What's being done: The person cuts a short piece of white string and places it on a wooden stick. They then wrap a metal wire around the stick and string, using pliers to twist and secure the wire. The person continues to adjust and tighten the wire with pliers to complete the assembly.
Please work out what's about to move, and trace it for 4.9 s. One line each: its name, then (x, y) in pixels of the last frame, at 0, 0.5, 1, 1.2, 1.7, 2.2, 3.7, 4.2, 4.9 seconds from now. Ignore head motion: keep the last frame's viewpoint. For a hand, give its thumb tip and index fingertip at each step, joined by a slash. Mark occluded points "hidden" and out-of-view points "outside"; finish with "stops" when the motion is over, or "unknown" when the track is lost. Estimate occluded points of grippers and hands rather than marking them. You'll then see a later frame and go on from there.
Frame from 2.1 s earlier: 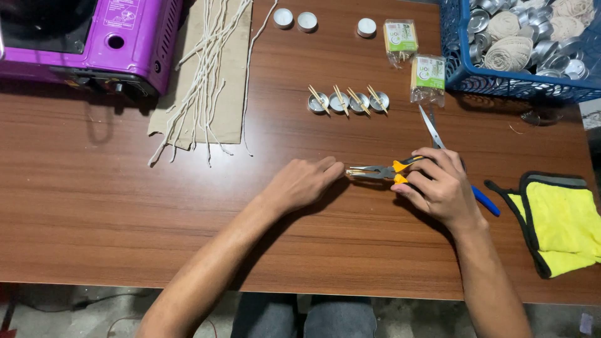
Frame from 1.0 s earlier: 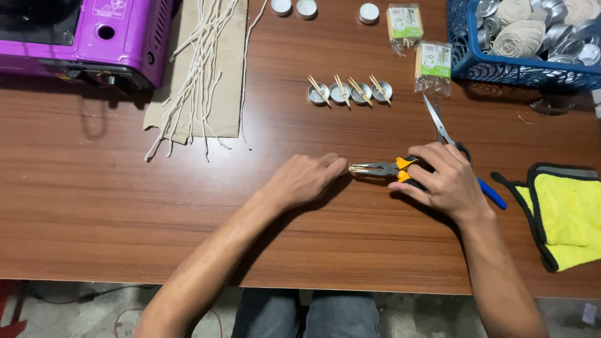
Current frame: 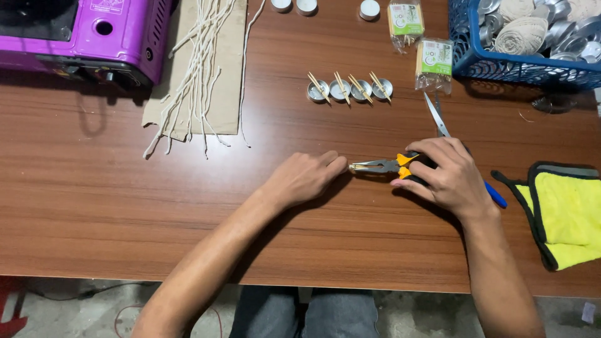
yellow and black needle-nose pliers: (402, 166) (403, 169) (402, 168) (403, 167) (422, 146) (387, 165) (382, 172) stops
pair of thin wooden sticks bound with wire: (360, 167) (360, 168) (359, 168) (358, 167) (351, 144) (352, 138) (359, 139) stops
left hand: (333, 168)/(336, 169) (334, 168)/(335, 168) (336, 168)/(337, 169) (332, 168)/(335, 169) (325, 157)/(327, 157) (339, 162)/(334, 163) (342, 159)/(340, 163) stops
right hand: (392, 182)/(416, 174) (393, 183)/(416, 176) (393, 183)/(417, 176) (393, 181)/(416, 173) (418, 156)/(401, 163) (393, 176)/(379, 193) (389, 177)/(376, 198) stops

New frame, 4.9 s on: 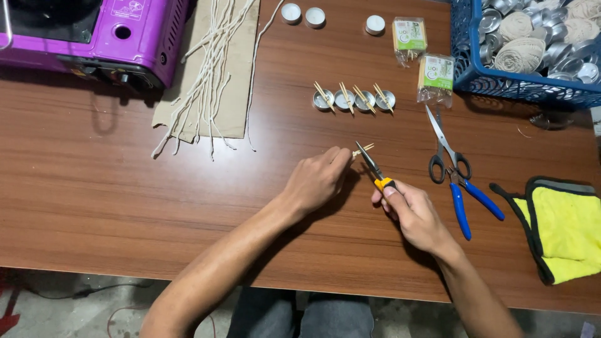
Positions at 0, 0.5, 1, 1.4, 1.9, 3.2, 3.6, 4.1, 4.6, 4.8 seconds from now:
yellow and black needle-nose pliers: (383, 183) (383, 182) (385, 183) (388, 186) (385, 185) (382, 183) (380, 181) (372, 176) (365, 176) (363, 176)
pair of thin wooden sticks bound with wire: (362, 150) (362, 148) (363, 150) (361, 149) (362, 149) (360, 147) (360, 145) (358, 139) (355, 137) (353, 137)
left hand: (345, 167)/(345, 171) (347, 167)/(344, 171) (347, 168)/(344, 172) (344, 166)/(342, 170) (346, 166)/(343, 169) (348, 155)/(348, 163) (343, 146)/(344, 166) (342, 138)/(342, 158) (339, 136)/(338, 156) (336, 137)/(333, 158)
right hand: (388, 189)/(378, 210) (391, 187)/(370, 196) (393, 189)/(376, 198) (395, 189)/(393, 213) (392, 189)/(391, 213) (386, 187)/(376, 206) (385, 184)/(374, 202) (375, 182)/(367, 194) (366, 182)/(360, 195) (370, 182)/(349, 180)

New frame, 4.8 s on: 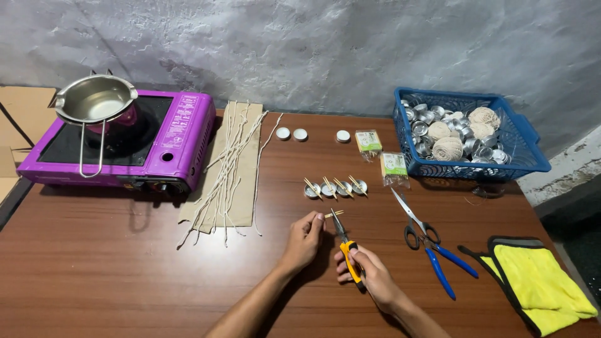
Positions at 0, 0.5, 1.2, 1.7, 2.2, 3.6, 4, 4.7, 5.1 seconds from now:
yellow and black needle-nose pliers: (347, 246) (349, 249) (351, 248) (354, 248) (356, 248) (387, 214) stops
pair of thin wooden sticks bound with wire: (333, 214) (335, 216) (335, 217) (338, 217) (339, 219) (343, 226) (343, 228) stops
left hand: (321, 215)/(320, 232) (324, 218)/(320, 235) (323, 219)/(320, 237) (326, 221)/(325, 236) (327, 222)/(323, 238) (331, 226)/(328, 240) stops
right hand: (353, 250)/(337, 251) (357, 252)/(359, 272) (360, 252)/(361, 269) (363, 251)/(348, 269) (364, 253)/(349, 262) (378, 218)/(394, 216) (344, 233)/(340, 225) (345, 235)/(341, 234) (346, 235)/(339, 236)

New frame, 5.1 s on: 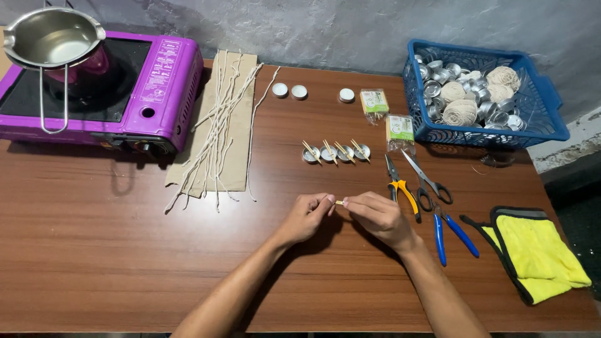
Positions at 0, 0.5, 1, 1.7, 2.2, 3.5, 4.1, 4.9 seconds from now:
yellow and black needle-nose pliers: (398, 185) (398, 185) (398, 185) (398, 185) (397, 186) (383, 188) (364, 198) (361, 199)
pair of thin wooden sticks bound with wire: (342, 203) (343, 201) (346, 203) (347, 203) (338, 188) (333, 186) (338, 188) (342, 192)
left hand: (334, 199)/(330, 217) (334, 198)/(332, 216) (341, 199)/(340, 214) (339, 199)/(337, 217) (324, 189)/(329, 206) (319, 185)/(321, 202) (323, 187)/(325, 204) (326, 191)/(327, 208)
right hand: (349, 208)/(342, 209) (347, 210)/(345, 209) (348, 203)/(344, 203) (351, 204)/(348, 205) (389, 195)/(412, 196) (377, 200)/(384, 213) (355, 212)/(369, 214) (354, 212)/(364, 214)

